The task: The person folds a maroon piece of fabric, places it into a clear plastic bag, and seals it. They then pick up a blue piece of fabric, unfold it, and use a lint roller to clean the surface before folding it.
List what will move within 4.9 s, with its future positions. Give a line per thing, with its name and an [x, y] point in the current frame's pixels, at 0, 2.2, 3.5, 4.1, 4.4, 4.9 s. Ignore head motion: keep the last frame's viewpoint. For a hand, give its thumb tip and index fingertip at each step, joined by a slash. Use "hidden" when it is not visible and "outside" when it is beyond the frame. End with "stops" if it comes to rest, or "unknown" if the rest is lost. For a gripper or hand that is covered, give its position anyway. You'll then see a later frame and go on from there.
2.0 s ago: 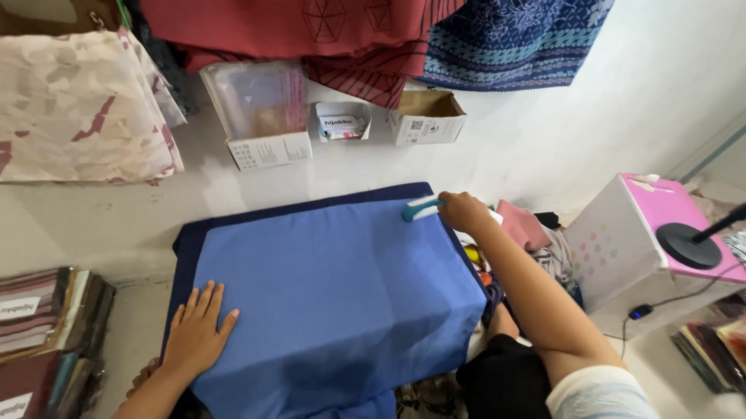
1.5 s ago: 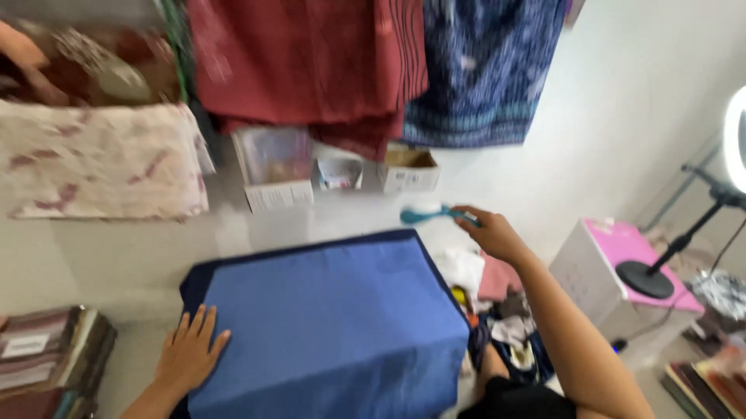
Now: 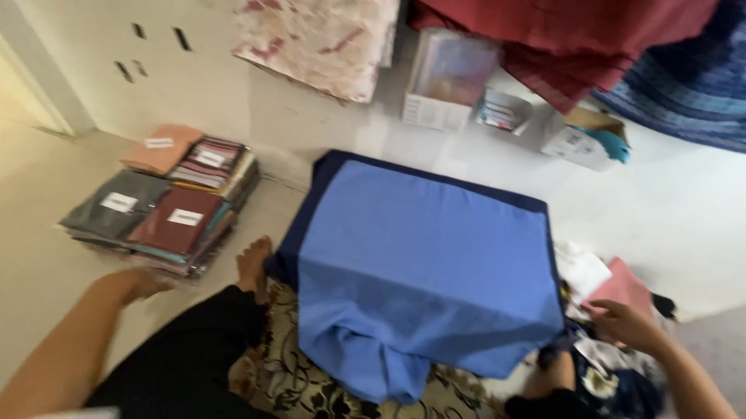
left hand: [176, 288]/[157, 283] [174, 394]/[143, 386] [254, 227]/[249, 210] [302, 283]/[278, 278] [309, 282]/[284, 275] [299, 303]/[293, 302]
right hand: [590, 319]/[585, 308] [565, 337]/[557, 326] [541, 326]/[533, 326] [534, 336]/[533, 327] [527, 341]/[525, 337] [532, 363]/[535, 365]

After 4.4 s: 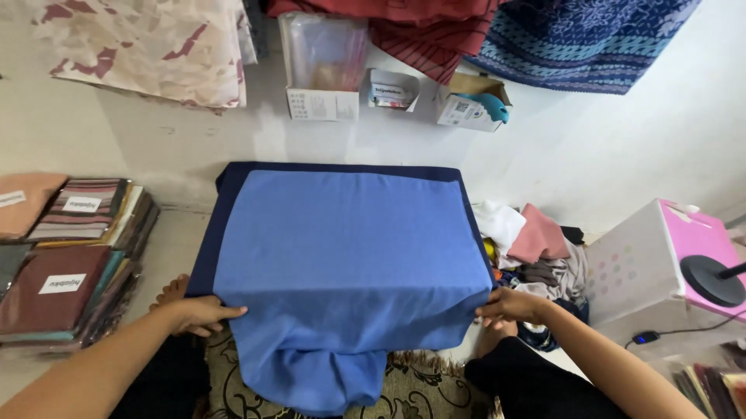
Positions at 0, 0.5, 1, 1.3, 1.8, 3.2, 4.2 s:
light blue fabric: [352, 274] [353, 278] [368, 293] [361, 297] [358, 296] [365, 329] [347, 325]
left hand: [245, 309]/[217, 306] [237, 335]/[231, 334] [211, 316]/[225, 318] [227, 368]/[228, 354] [210, 344]/[228, 343] [164, 291]/[180, 291] [213, 343]/[208, 341]
right hand: [477, 314]/[474, 310] [484, 335]/[487, 335] [524, 306]/[501, 298] [503, 363]/[498, 359] [503, 326]/[483, 318] [548, 272]/[533, 268] [473, 335]/[477, 318]

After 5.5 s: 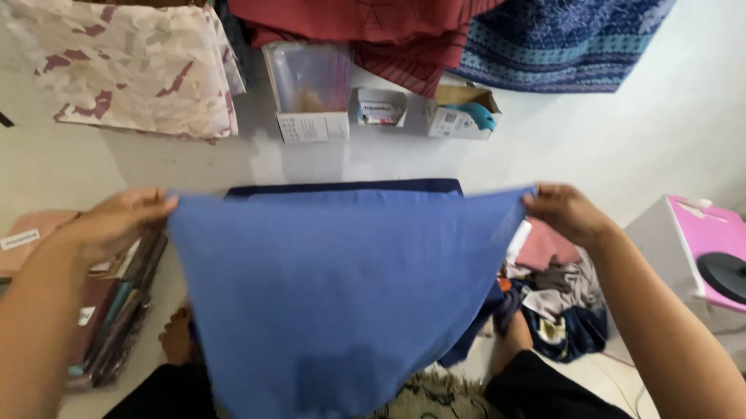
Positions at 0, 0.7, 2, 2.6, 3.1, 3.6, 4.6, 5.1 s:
teal and white lint roller: [478, 114] [478, 114] [478, 114] [478, 114] [478, 114] [478, 114] [493, 82] [353, 267]
light blue fabric: [344, 285] [360, 265] [357, 276] [355, 278] [361, 268] [363, 274] [362, 267] [353, 269]
left hand: [173, 205]/[180, 208] [253, 176]/[247, 178] [252, 324]/[239, 341] [250, 330]/[245, 328] [215, 305]/[224, 307] [233, 329]/[229, 337] [223, 319]/[218, 325] [219, 312]/[218, 321]
right hand: [527, 199]/[521, 203] [459, 176]/[460, 180] [478, 319]/[470, 316] [473, 306]/[480, 314] [513, 289]/[522, 290] [509, 310]/[509, 306] [511, 137]/[521, 104] [378, 262]/[367, 249]

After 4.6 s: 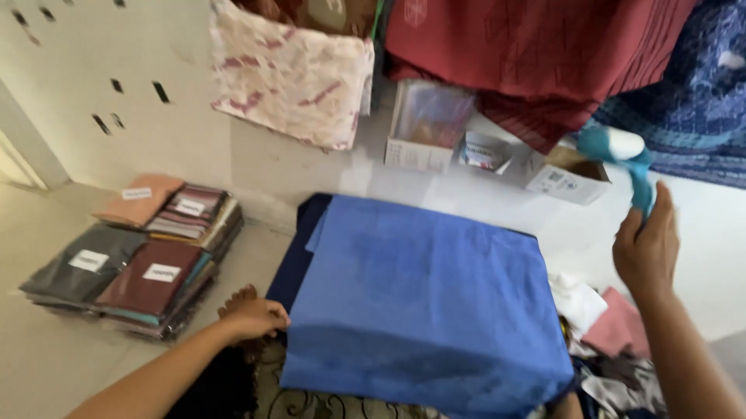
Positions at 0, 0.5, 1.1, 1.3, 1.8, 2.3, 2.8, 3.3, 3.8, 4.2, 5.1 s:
teal and white lint roller: [621, 155] [422, 305] [427, 322] [452, 315] [384, 213] [470, 336] [443, 227] [500, 342] [490, 241] [505, 278] [515, 236]
left hand: [288, 322]/[282, 326] [290, 316]/[286, 323] [288, 320]/[279, 322] [285, 328]/[275, 328] [280, 329]/[271, 327] [336, 290]/[336, 280] [372, 293]/[370, 267] stops
right hand: [632, 215]/[653, 184] [453, 307]/[442, 291] [444, 302]/[451, 300] [473, 300]/[479, 299] [396, 223]/[407, 214] [493, 312]/[496, 317] [455, 236]/[465, 235] [525, 326]/[530, 328] [505, 250]/[513, 253] [524, 280]/[535, 283] [530, 242]/[536, 248]

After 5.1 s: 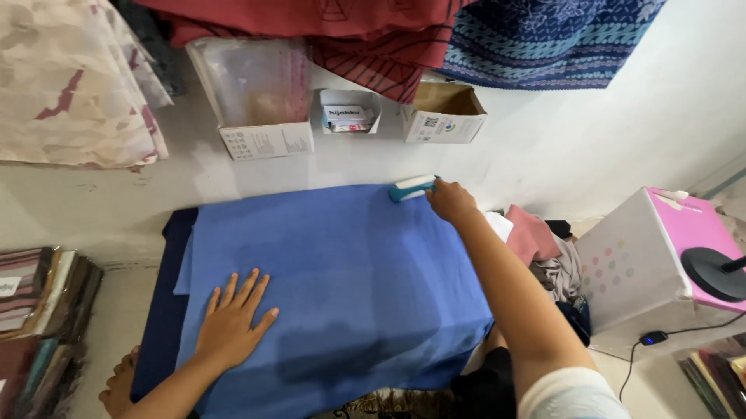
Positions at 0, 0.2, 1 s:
teal and white lint roller: [415, 189] [428, 211] [495, 95]
left hand: [275, 312]/[263, 277] [276, 310]/[263, 276] [251, 318]/[237, 286]
right hand: [430, 192]/[438, 195] [447, 210]/[455, 213] [524, 127]/[522, 125]

